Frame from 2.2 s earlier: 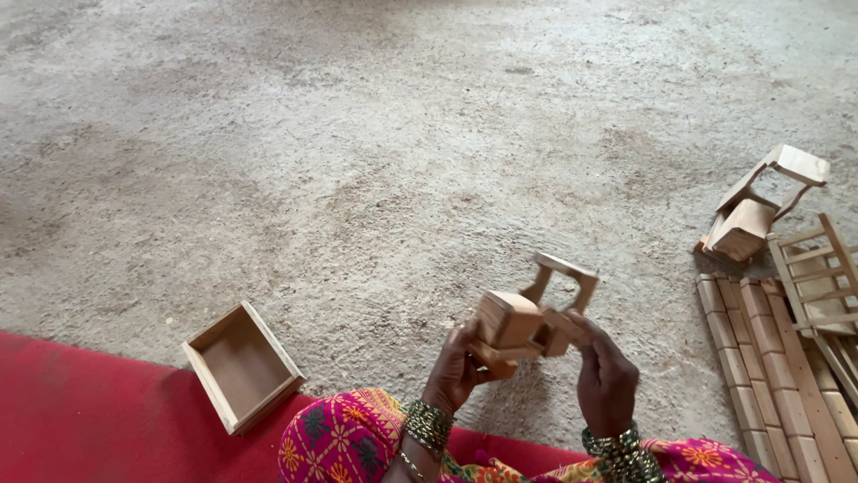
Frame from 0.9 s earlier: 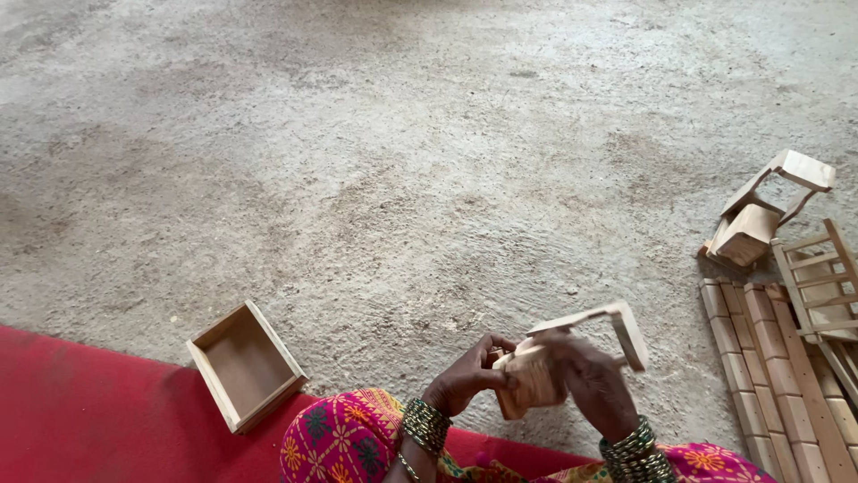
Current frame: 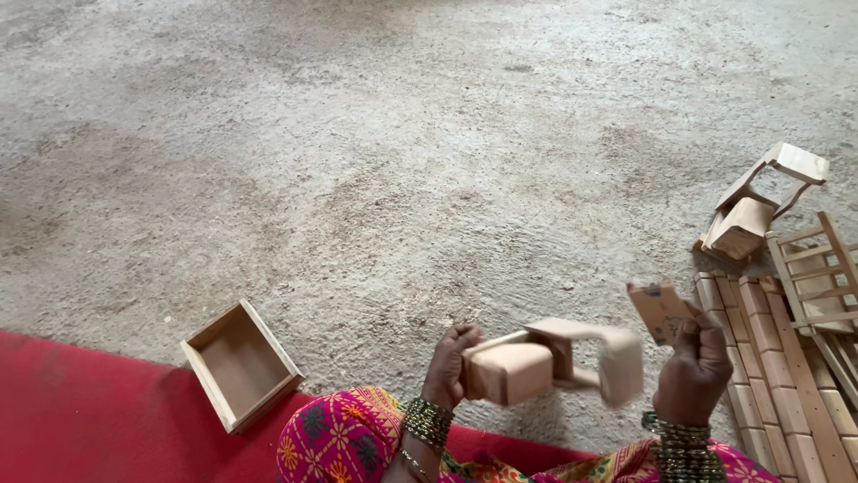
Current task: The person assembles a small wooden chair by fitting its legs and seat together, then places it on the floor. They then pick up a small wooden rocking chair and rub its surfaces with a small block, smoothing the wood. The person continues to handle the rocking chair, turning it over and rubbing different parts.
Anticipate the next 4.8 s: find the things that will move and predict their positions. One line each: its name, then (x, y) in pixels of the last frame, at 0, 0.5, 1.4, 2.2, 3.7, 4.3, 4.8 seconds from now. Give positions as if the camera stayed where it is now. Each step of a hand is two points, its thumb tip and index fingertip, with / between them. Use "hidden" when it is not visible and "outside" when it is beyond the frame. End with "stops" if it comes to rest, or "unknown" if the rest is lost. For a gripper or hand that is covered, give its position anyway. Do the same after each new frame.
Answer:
wooden toy tractor with canopy: (547, 364) (528, 340) (527, 337) (499, 303) (318, 263) (316, 282) (316, 282)
piece of red sandpaper: (660, 311) (637, 316) (611, 310) (536, 355) (358, 359) (384, 375) (482, 344)
shallow wooden tray: (241, 366) (241, 366) (241, 366) (241, 366) (241, 366) (243, 366) (248, 338)
left hand: (479, 330)/(475, 326) (436, 319)/(460, 331) (454, 325)/(449, 331) (482, 332)/(502, 336) (353, 311)/(321, 285) (316, 380)/(288, 359) (278, 355)/(286, 346)
right hand: (689, 325)/(686, 306) (649, 323)/(644, 307) (614, 316)/(611, 300) (549, 349)/(542, 328) (366, 340)/(352, 319) (389, 361)/(378, 342) (492, 332)/(486, 323)

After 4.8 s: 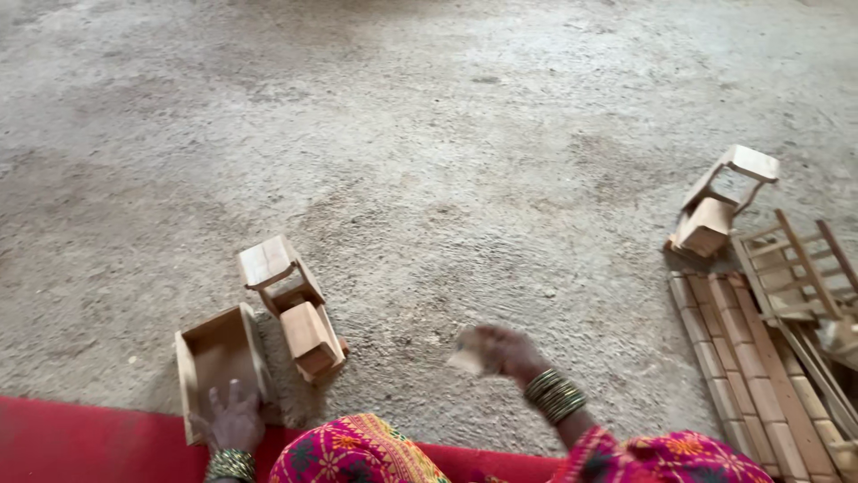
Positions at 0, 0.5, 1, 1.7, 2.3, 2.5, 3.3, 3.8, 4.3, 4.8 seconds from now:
piece of red sandpaper: (468, 357) (670, 293) (768, 353) (784, 348) (712, 331) (692, 334) (615, 344) (576, 317) (595, 311) (521, 333)
wooden toy cart with slatted sides: (791, 268) (791, 268) (791, 268) (794, 272) (669, 253) (558, 266) (501, 307) (498, 307) stops
left hand: (256, 386)/(264, 376) (306, 297)/(300, 275) (477, 399)/(476, 378) (479, 410)/(473, 384) (495, 398)/(489, 371) (493, 362)/(492, 360) (501, 369)/(506, 393) (536, 386)/(544, 392) (488, 376)/(514, 383) (483, 386)/(485, 370)
right hand: (477, 344)/(470, 335) (687, 294)/(678, 283) (795, 319)/(810, 329) (790, 298)/(807, 300) (719, 278)/(718, 277) (584, 297)/(600, 279) (628, 312)/(599, 316) (576, 314)/(570, 311) (603, 324)/(601, 307) (536, 339)/(530, 322)

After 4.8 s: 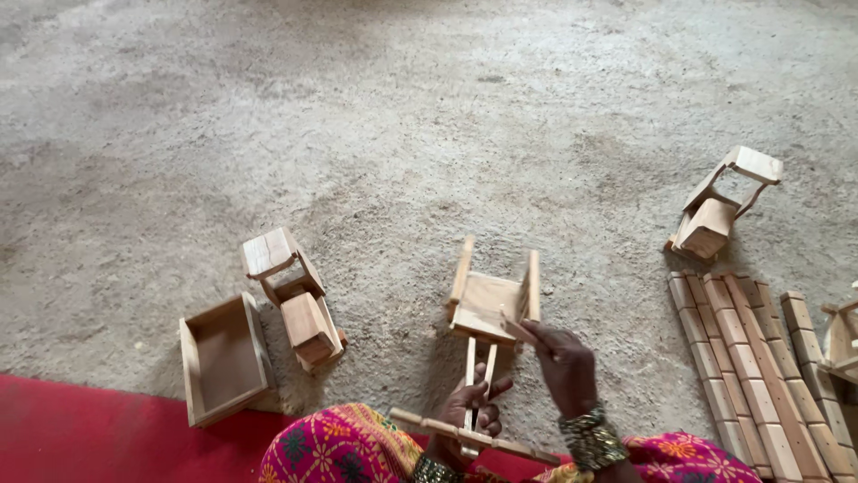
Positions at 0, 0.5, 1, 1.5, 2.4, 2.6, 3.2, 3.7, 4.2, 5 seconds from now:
piece of red sandpaper: (519, 330) (491, 336) (468, 361) (454, 380) (478, 350) (468, 362) (478, 352) (445, 403) (463, 370) (444, 403)
wooden toy cart with slatted sides: (492, 301) (514, 304) stops
left hand: (481, 382)/(484, 366) (443, 377)/(486, 384) (372, 392)/(409, 373) (413, 372)/(419, 363) (416, 369)/(428, 365) (420, 369)/(433, 363) (425, 370)/(438, 365) (420, 370)/(434, 365) (420, 370)/(434, 365) (407, 371)/(427, 357)
right hand: (534, 336)/(529, 319) (499, 346)/(490, 328) (477, 364)/(462, 361) (468, 394)/(444, 377) (492, 360)/(465, 343) (483, 367)/(454, 351) (482, 360)/(466, 342) (461, 435)/(445, 412) (478, 381)/(449, 360) (448, 414)/(432, 393)

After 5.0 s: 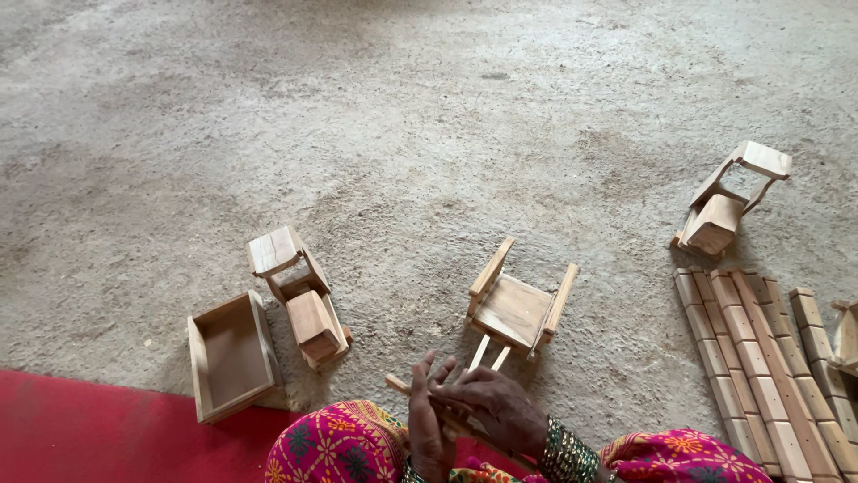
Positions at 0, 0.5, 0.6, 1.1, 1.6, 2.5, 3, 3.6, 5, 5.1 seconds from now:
piece of red sandpaper: (449, 400) (462, 386) (451, 364) (444, 399) (507, 450) (502, 444) (508, 433) (528, 404) (522, 437) (528, 406)
left hand: (412, 368)/(432, 354) (390, 375)/(417, 359) (394, 372)/(420, 355) (384, 373)/(417, 344) (390, 369)/(419, 347) (440, 399)/(468, 397) (450, 400)/(476, 399) (458, 403)/(481, 403) (428, 397)/(441, 395) (444, 401)/(447, 400)
right hand: (453, 411)/(437, 390) (469, 387)/(449, 374) (461, 365)/(439, 351) (447, 396)/(427, 385) (513, 454)/(497, 422) (511, 425)/(502, 399) (517, 414)/(505, 387) (534, 382)/(515, 362) (534, 418)/(518, 405) (544, 403)/(533, 382)

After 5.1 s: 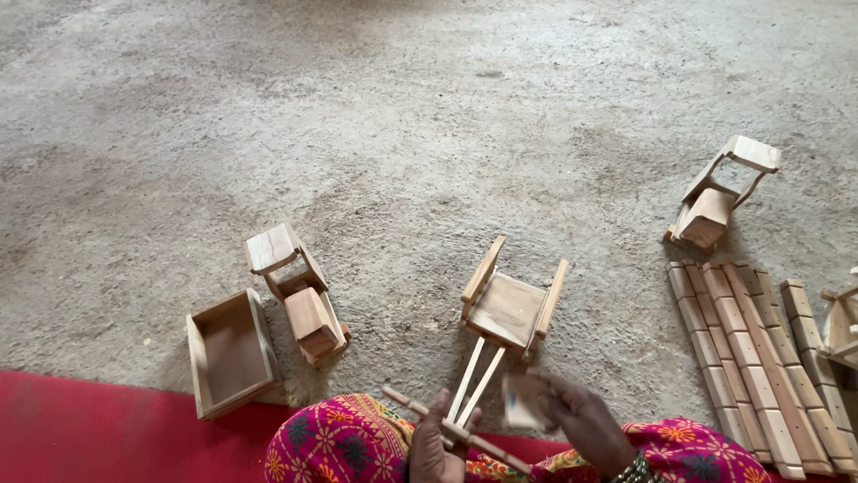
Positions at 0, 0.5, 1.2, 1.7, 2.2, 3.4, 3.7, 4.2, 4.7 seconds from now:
piece of red sandpaper: (526, 400) (458, 360) (479, 338) (397, 333) (428, 385) (479, 327) (471, 332) (492, 297) (518, 295)
wooden toy cart with slatted sides: (509, 305) (519, 298) (518, 295) (518, 296) (516, 296) (518, 290) (519, 290) (529, 287) (547, 293)
left hand: (442, 396)/(445, 395) (449, 375)/(451, 366) (416, 367)/(438, 367) (396, 374)/(418, 357) (381, 368)/(412, 351) (430, 352)/(424, 344) (434, 357)/(434, 348) (460, 368)/(462, 373) (492, 406)/(495, 378)
right hand: (540, 397)/(530, 376) (466, 375)/(455, 363) (483, 334)/(476, 332) (399, 336)/(386, 326) (439, 401)/(428, 395) (474, 331)/(458, 315) (465, 331)/(458, 322) (494, 293)/(494, 292) (524, 307)/(518, 288)

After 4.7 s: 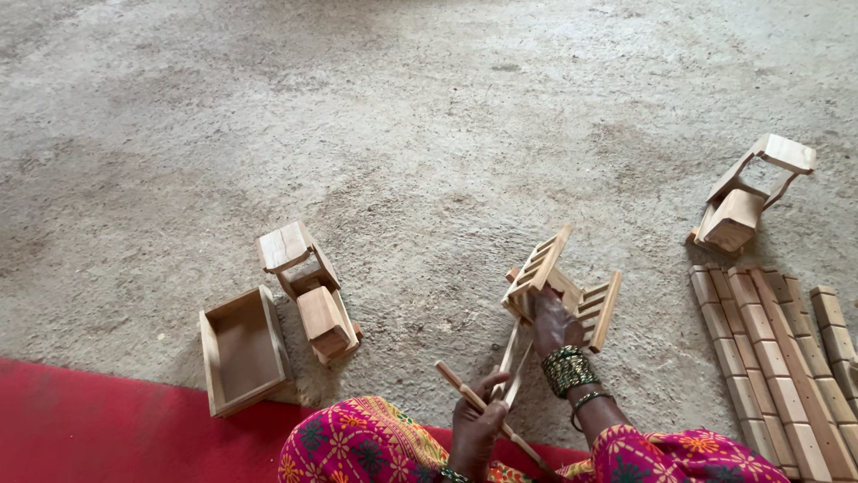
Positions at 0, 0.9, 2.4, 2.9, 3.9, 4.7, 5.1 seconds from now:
piece of red sandpaper: (532, 295) (561, 272) (531, 290) (538, 286) (526, 297) (526, 265) (503, 247)
wooden toy cart with slatted sides: (562, 294) (561, 294) (552, 294) (546, 294) (546, 311) (545, 298) (526, 270)
left hand: (503, 407)/(507, 379) (503, 410)/(507, 383) (492, 405)/(493, 372) (483, 398)/(457, 373) (508, 309)/(501, 302) (498, 306)/(496, 308) (486, 291)/(487, 300)
right hand: (538, 308)/(532, 288) (530, 284)/(544, 270) (512, 300)/(512, 293) (522, 306)/(515, 288) (511, 310)/(507, 283) (504, 291)/(504, 256) (497, 282)/(496, 248)

